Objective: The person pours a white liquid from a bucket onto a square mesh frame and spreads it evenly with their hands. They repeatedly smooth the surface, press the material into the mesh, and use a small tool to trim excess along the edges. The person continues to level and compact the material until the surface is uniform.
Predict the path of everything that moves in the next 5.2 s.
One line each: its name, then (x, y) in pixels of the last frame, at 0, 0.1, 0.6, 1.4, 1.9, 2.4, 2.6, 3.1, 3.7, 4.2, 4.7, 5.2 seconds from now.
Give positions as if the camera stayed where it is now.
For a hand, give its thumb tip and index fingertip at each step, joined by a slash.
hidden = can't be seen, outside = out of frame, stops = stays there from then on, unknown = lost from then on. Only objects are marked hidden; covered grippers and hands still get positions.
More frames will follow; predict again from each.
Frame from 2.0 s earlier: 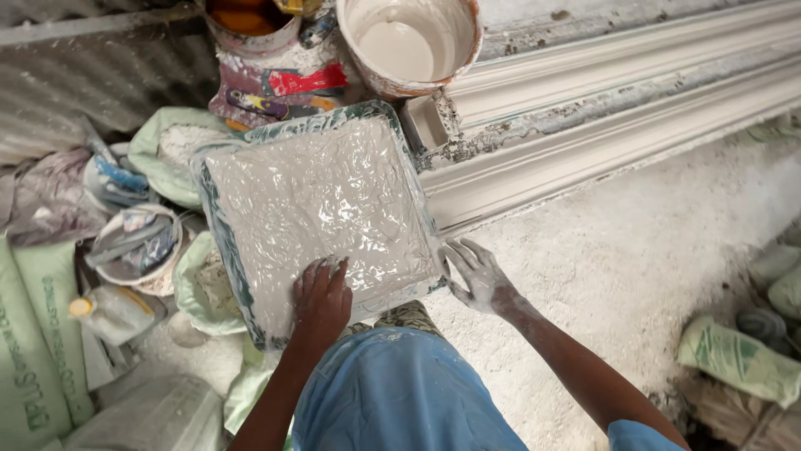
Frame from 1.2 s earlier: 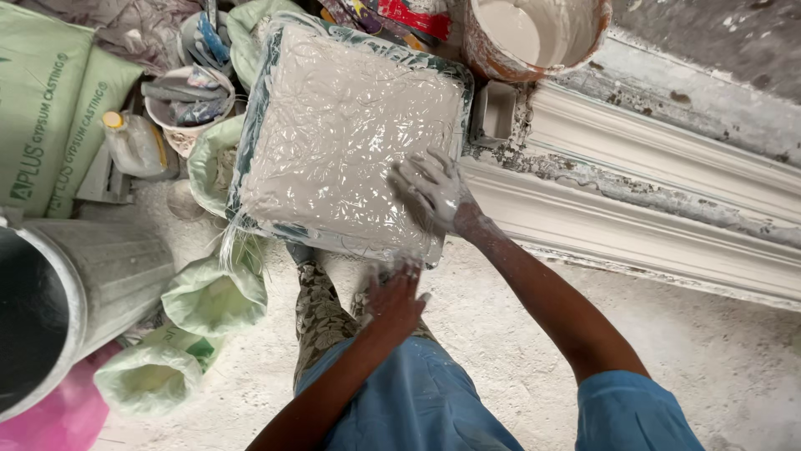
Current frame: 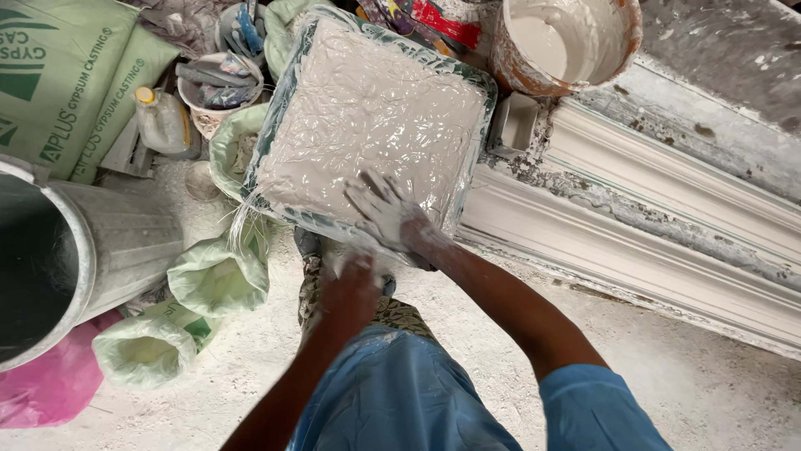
purple-handled putty knife: (394, 18) (394, 18) (394, 18) (394, 18) outside (365, 104) (379, 230) (325, 226) (354, 231) (353, 226) (326, 221) (260, 140)
left hand: (382, 276)/(370, 257) (410, 293)/(406, 261) (360, 173)/(359, 137) (394, 8)/outside (442, 24)/(435, 8) (369, 120)/(363, 106) (388, 239)/(380, 226) (344, 229)/(338, 232) (378, 234)/(364, 228) (374, 231)/(361, 231) (344, 225)/(332, 218) (272, 153)/(283, 127)
right hand: (353, 225)/(347, 183) (351, 210)/(340, 170) (430, 173)/(423, 182) (450, 220)/(443, 229) (444, 213)/(437, 220) (451, 218)/(445, 206) (446, 225)/(433, 199) (434, 230)/(421, 206) (415, 260)/(404, 223) (397, 273)/(398, 215) (392, 265)/(382, 213) (359, 249)/(353, 202)

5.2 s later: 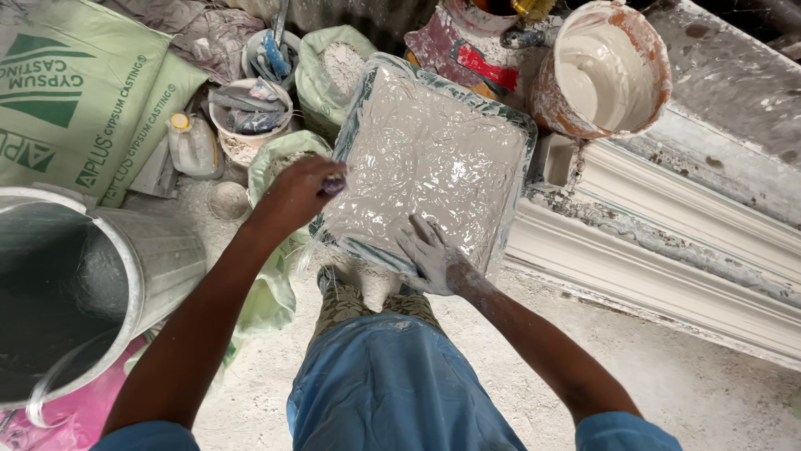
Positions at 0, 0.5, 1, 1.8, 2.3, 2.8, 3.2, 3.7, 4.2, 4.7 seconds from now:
purple-handled putty knife: (334, 183) (328, 217) (309, 221) (380, 93) (377, 91) (351, 114) (359, 121) (363, 131) (365, 141) (369, 144)
left hand: (336, 192)/(347, 167) (323, 228)/(336, 212) (312, 230)/(312, 205) (380, 98)/(378, 83) (385, 97)/(383, 72) (364, 115)/(352, 96) (366, 125)/(356, 101) (365, 139)/(359, 113) (366, 148)/(361, 125) (369, 153)/(364, 128)
right hand: (402, 275)/(397, 231) (377, 237)/(378, 197) (343, 230)/(340, 189) (420, 223)/(424, 192) (397, 167)/(413, 133) (369, 131)/(377, 92) (457, 164)/(484, 137) (438, 153)/(473, 133) (452, 137)/(487, 124) (472, 148)/(513, 145)

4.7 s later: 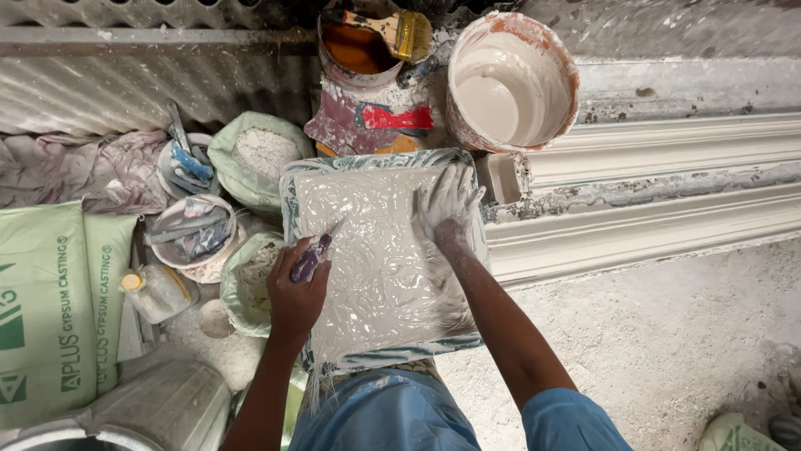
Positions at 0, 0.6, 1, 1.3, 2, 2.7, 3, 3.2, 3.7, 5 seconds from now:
purple-handled putty knife: (322, 246) (326, 245) (338, 239) (343, 241) (362, 243) (371, 245) (378, 247) (373, 249) (365, 255) (376, 114)
left hand: (325, 262)/(309, 242) (329, 262)/(314, 240) (338, 258)/(324, 236) (343, 257)/(329, 235) (362, 258)/(349, 235) (370, 262)/(359, 238) (379, 261)/(368, 239) (374, 264)/(362, 240) (366, 270)/(353, 248) (325, 132)/(321, 127)
right hand: (418, 188)/(455, 165) (416, 261)/(441, 226) (410, 230)/(438, 200) (425, 264)/(432, 233) (486, 240)/(492, 247) (470, 324)/(476, 289) (447, 313)/(452, 278) (453, 311)/(453, 271) (468, 342)/(454, 308) (404, 234)/(422, 196)

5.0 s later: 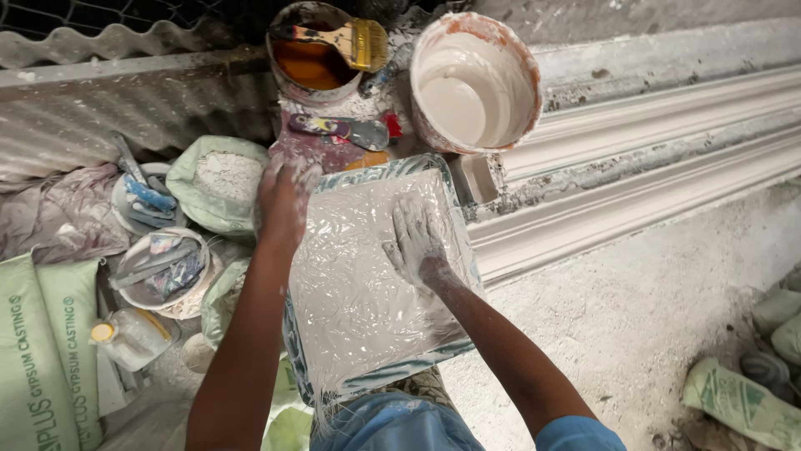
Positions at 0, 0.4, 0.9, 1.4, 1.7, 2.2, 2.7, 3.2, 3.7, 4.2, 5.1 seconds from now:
left hand: (291, 155)/(286, 148) (243, 302)/(226, 286) (262, 315)/(238, 301) (275, 318)/(250, 302) (277, 320)/(252, 304) (267, 361)/(240, 352) (324, 408)/(292, 409) (350, 414)/(317, 418) (362, 389)/(325, 388) (368, 373)/(332, 368) (374, 370)/(339, 365)
right hand: (386, 244)/(399, 203) (383, 219)/(406, 185) (323, 246)/(323, 203) (317, 288)/(306, 249) (321, 293)/(311, 257) (347, 331)/(321, 302) (359, 349)/(322, 336) (430, 324)/(392, 314) (438, 324)/(412, 286) (409, 262)/(412, 214) (388, 127)/(396, 151)

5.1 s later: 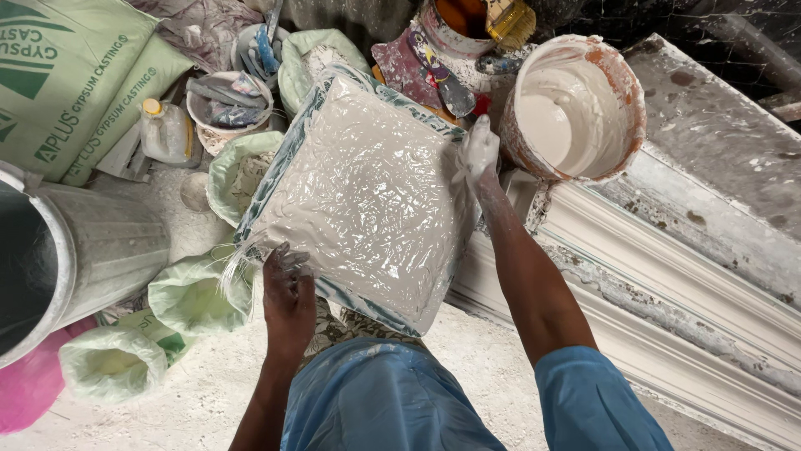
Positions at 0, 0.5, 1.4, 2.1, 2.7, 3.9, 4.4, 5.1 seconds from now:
plaster-coated orange bucket: (574, 109) (574, 109) (574, 109) (574, 109) (574, 109) (567, 115) (553, 117) (632, 158)
left hand: (305, 272)/(282, 247) (318, 261)/(299, 234) (310, 274)/(280, 248) (322, 267)/(302, 238) (345, 243)/(330, 212) (507, 127)/(483, 117) (498, 104)/(475, 104) (568, 146)/(560, 133)
right hand: (478, 107)/(469, 134) (484, 212)/(496, 185) (413, 156)/(415, 153) (410, 196)/(417, 159) (395, 209)/(405, 175) (635, 149)/(632, 149) (591, 146)/(590, 150) (667, 193)/(664, 208)

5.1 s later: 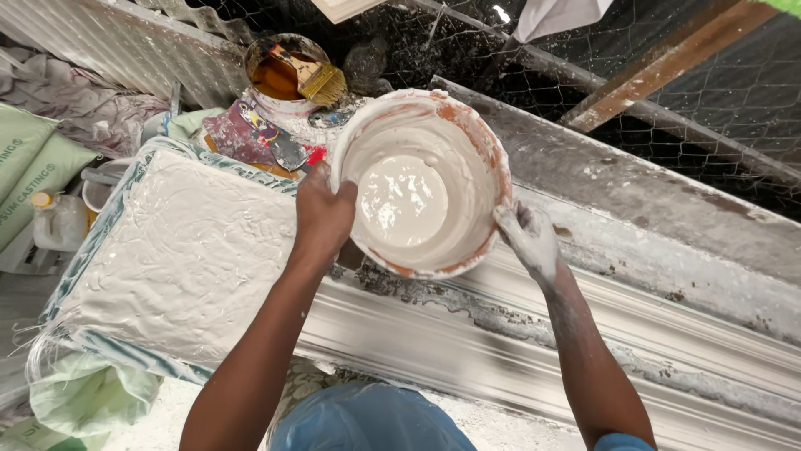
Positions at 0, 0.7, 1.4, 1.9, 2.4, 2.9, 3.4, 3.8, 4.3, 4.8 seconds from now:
plaster-coated orange bucket: (421, 184) (352, 356) outside outside outside outside (381, 439) (380, 420) (386, 401) (407, 298)
left hand: (352, 182)/(350, 171) (304, 340)/(306, 326) (318, 416)/(320, 409) (328, 420)/(328, 414) (326, 427)/(328, 416) (323, 423)/(325, 414) (330, 406)/(329, 397) (329, 397)/(331, 382) (336, 377)/(339, 359) (348, 294)/(347, 279)
right hand: (497, 211)/(501, 226) (447, 325)/(454, 319) (333, 418)/(336, 404) (366, 435)/(376, 384) (352, 435)/(352, 389) (353, 424)/(354, 383) (353, 407)/(359, 372) (348, 377)/(358, 349) (366, 341)/(377, 319) (389, 261)/(385, 238)

